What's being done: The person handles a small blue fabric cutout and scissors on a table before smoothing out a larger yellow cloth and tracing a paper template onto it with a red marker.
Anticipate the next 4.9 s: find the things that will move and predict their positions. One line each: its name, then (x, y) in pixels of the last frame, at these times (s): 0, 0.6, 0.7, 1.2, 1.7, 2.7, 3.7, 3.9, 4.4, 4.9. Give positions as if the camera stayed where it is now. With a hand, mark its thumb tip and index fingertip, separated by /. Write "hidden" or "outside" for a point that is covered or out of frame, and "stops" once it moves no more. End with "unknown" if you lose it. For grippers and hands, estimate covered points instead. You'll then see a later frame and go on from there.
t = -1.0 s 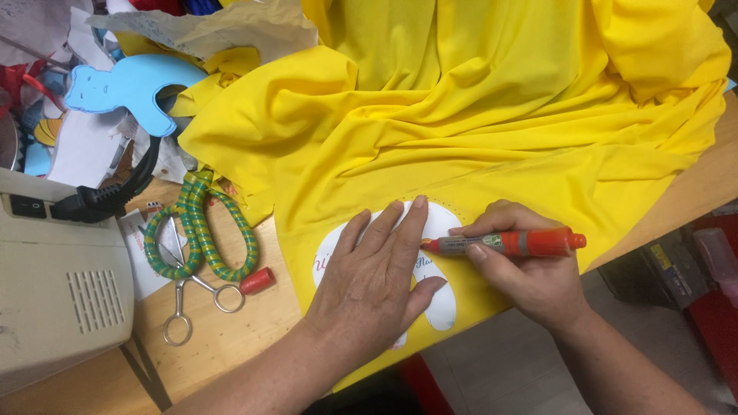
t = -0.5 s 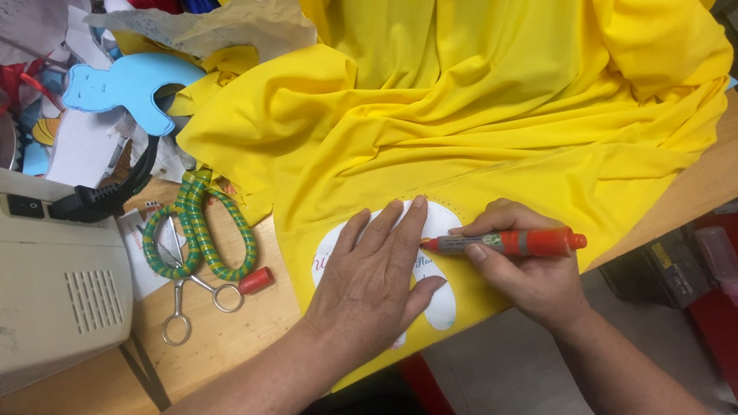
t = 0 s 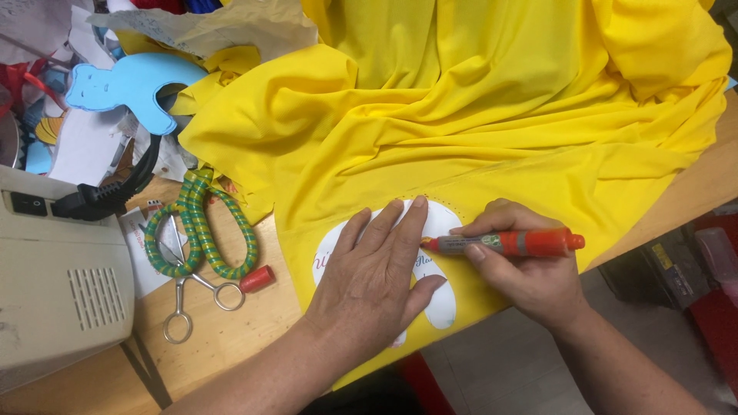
red marker: (503, 243) (509, 247) (507, 247) (520, 258) (519, 262) (535, 272) (541, 279) (539, 279) (545, 282) (552, 287)
right hand: (466, 248)/(461, 236) (472, 251)/(467, 241) (469, 252)/(465, 241) (482, 260)/(481, 246) (480, 264)/(473, 251) (494, 271)/(492, 261) (499, 278)/(496, 269) (498, 278)/(492, 268) (502, 280)/(502, 271) (510, 286)/(512, 278)

